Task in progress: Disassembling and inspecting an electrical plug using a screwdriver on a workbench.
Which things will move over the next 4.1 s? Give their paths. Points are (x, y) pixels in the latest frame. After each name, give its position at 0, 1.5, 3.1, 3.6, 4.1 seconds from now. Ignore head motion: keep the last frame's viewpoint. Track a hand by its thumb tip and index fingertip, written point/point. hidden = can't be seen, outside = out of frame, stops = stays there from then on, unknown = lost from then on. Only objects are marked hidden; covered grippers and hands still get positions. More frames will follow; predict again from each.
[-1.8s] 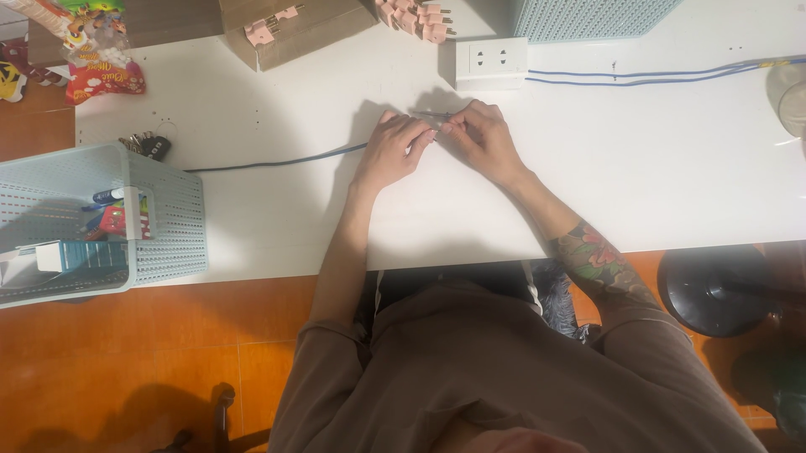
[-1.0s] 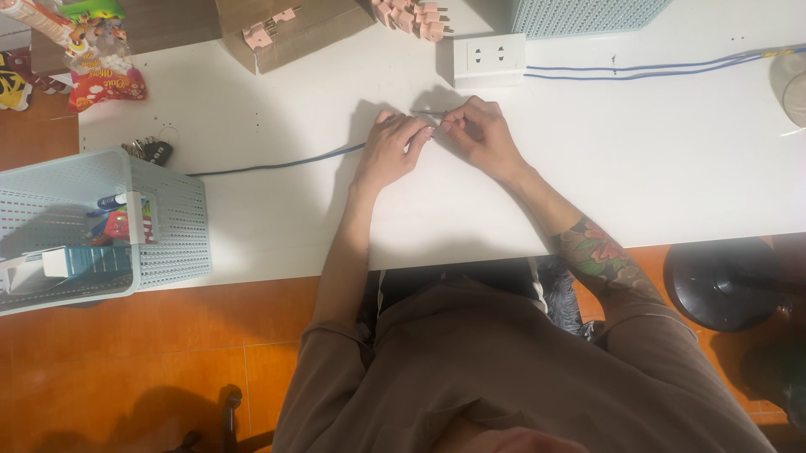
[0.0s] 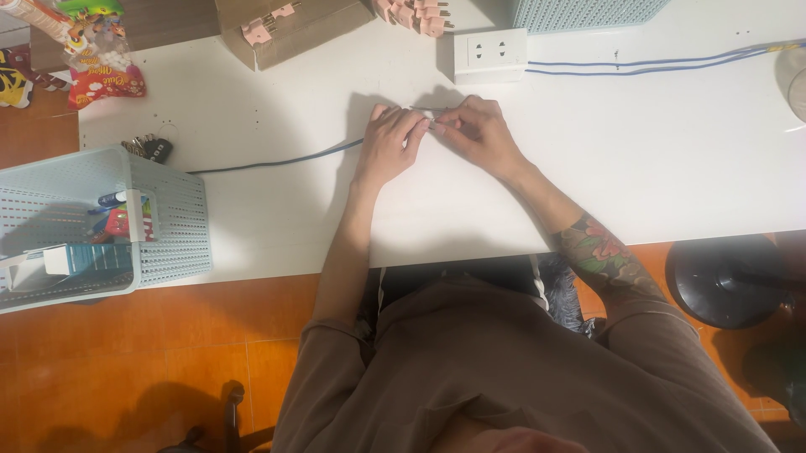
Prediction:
clear-handled tester screwdriver: (443, 111) (451, 110) (483, 71) (490, 63) (497, 57)
dark blue cable with stripped ends: (306, 157) (307, 154) (292, 137) stops
pink two-pin plug body: (432, 25) (432, 25) hidden (439, 28) (426, 48)
right hand: (437, 125)/(438, 120) (440, 125)/(446, 125) (491, 83)/(495, 78) (497, 78)/(502, 75) (502, 75)/(506, 68)

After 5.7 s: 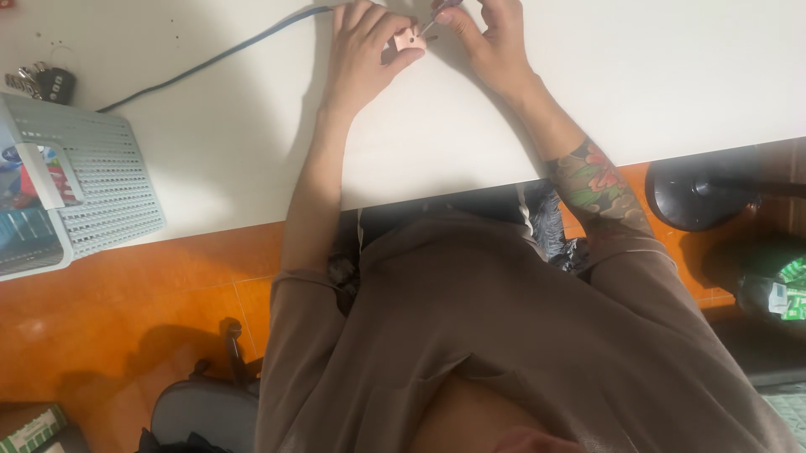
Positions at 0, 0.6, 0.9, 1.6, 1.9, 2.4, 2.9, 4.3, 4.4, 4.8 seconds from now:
clear-handled tester screwdriver: (438, 13) (428, 16) (414, 26) (418, 36) (417, 40) (424, 33) (420, 40) (421, 41) (423, 36) (426, 33)
pink two-pin plug body: (409, 40) (407, 44) (400, 49) (408, 54) (409, 59) (417, 56) (409, 58) (410, 60) (413, 57) (416, 56)
left hand: (420, 47)/(408, 35) (424, 52)/(402, 44) (417, 49)/(401, 48) (421, 61)/(409, 57) (428, 69)/(413, 51) (422, 62)/(405, 54) (422, 62)/(411, 50) (422, 64)/(410, 58) stops
right hand: (437, 2)/(441, 13) (424, 32)/outside (395, 40)/(392, 8) (416, 39)/(403, 21) (415, 44)/(403, 24) (424, 36)/(409, 17) (416, 41)/(406, 21) (417, 45)/(406, 21) (422, 39)/(408, 19) (423, 37)/(411, 17)

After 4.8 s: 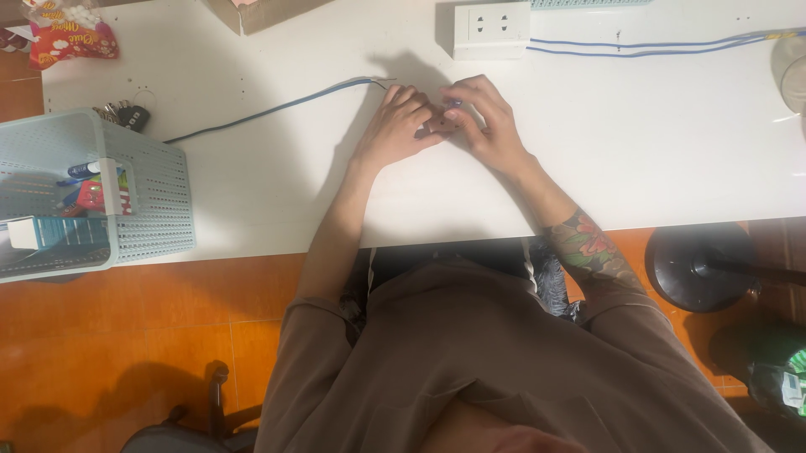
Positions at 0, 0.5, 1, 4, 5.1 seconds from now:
clear-handled tester screwdriver: (453, 106) (453, 104) (448, 110) (506, 96) hidden
pink two-pin plug body: (440, 125) (440, 122) (435, 125) hidden (436, 106)
left hand: (445, 131)/(429, 124) (449, 134)/(433, 122) (446, 134)/(433, 124) (364, 125)/(370, 140) (425, 89)/(429, 83)
right hand: (450, 109)/(442, 93) (451, 109)/(443, 91) (442, 116)/(436, 99) (430, 97)/(438, 98) (472, 89)/(477, 61)

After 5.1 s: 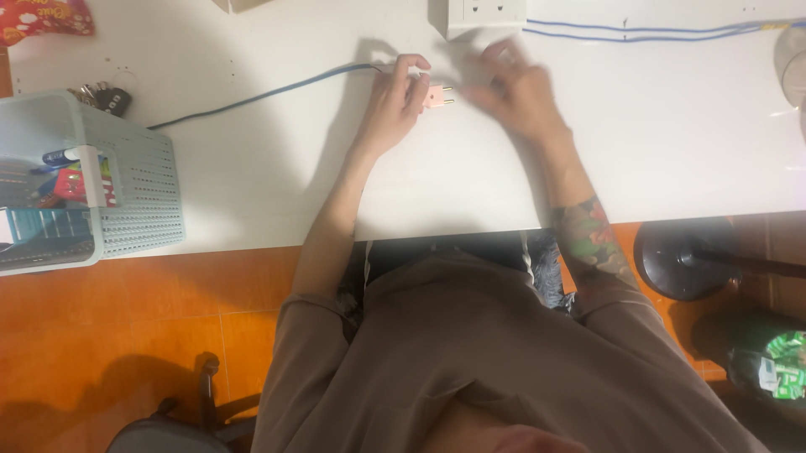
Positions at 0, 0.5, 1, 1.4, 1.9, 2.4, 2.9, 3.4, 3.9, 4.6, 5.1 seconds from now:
clear-handled tester screwdriver: hidden (515, 94) (524, 88) (531, 84) (531, 52) (515, 73) (520, 59) (539, 46) (539, 63) (529, 36) (495, 46)
dark blue cable with stripped ends: (271, 92) (271, 92) (271, 92) (271, 92) (271, 92) (271, 92) (271, 92) (271, 92) (271, 92) (274, 93) (288, 103)
pink two-pin plug body: (436, 97) (445, 110) stops
pink plug cover: hidden hidden (448, 100) (474, 73) stops
left hand: (424, 78)/(428, 72) (433, 90)/(436, 87) (412, 75)/(419, 67) (449, 125)/(448, 108) (448, 119)/(444, 112) (446, 116)/(443, 112) (444, 103)/(438, 92) (433, 87)/(432, 74) (441, 85)/(442, 73) (374, 65)/(375, 63) (391, 69)/(390, 78)
right hand: (472, 80)/(477, 50) (446, 119)/(445, 99) (450, 115)/(451, 90) (476, 84)/(483, 53) (504, 52)/(502, 25) (470, 81)/(472, 71) (489, 56)/(489, 30) (508, 45)/(507, 46) (502, 50)/(504, 52) (516, 35)/(530, 30) (510, 58)/(498, 44)

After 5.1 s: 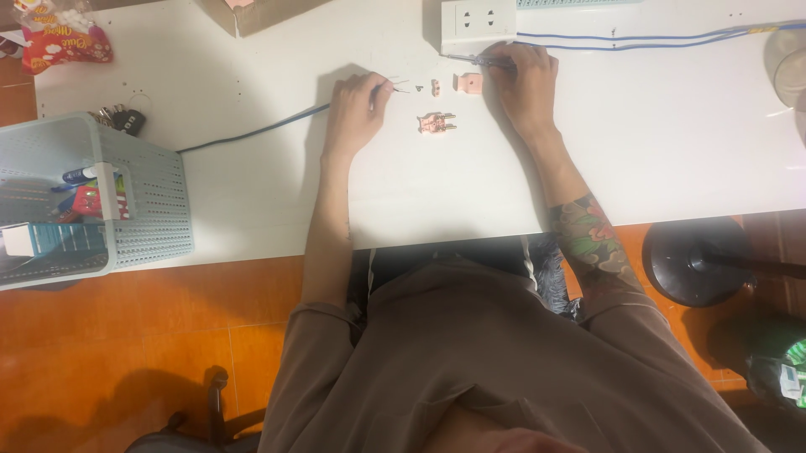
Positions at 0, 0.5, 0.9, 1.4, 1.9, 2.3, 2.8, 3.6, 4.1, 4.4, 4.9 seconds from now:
dark blue cable with stripped ends: (290, 120) (299, 131) stops
left hand: (385, 84)/(385, 93) (418, 98)/(411, 106) (423, 102)/(418, 112) (425, 105)/(420, 116) (426, 108)/(421, 116) (425, 107)/(421, 116) (434, 122)/(425, 115) (433, 122)/(427, 118) (431, 122)/(427, 119) (430, 121)/(427, 121) (423, 109)/(425, 110)
right hand: (500, 70)/(487, 57) (468, 82)/(464, 62) (447, 100)/(442, 97) (444, 102)/(445, 102) (446, 105)/(444, 102) (442, 106)/(445, 103) (449, 117)/(450, 104) (447, 118)/(448, 115) stops

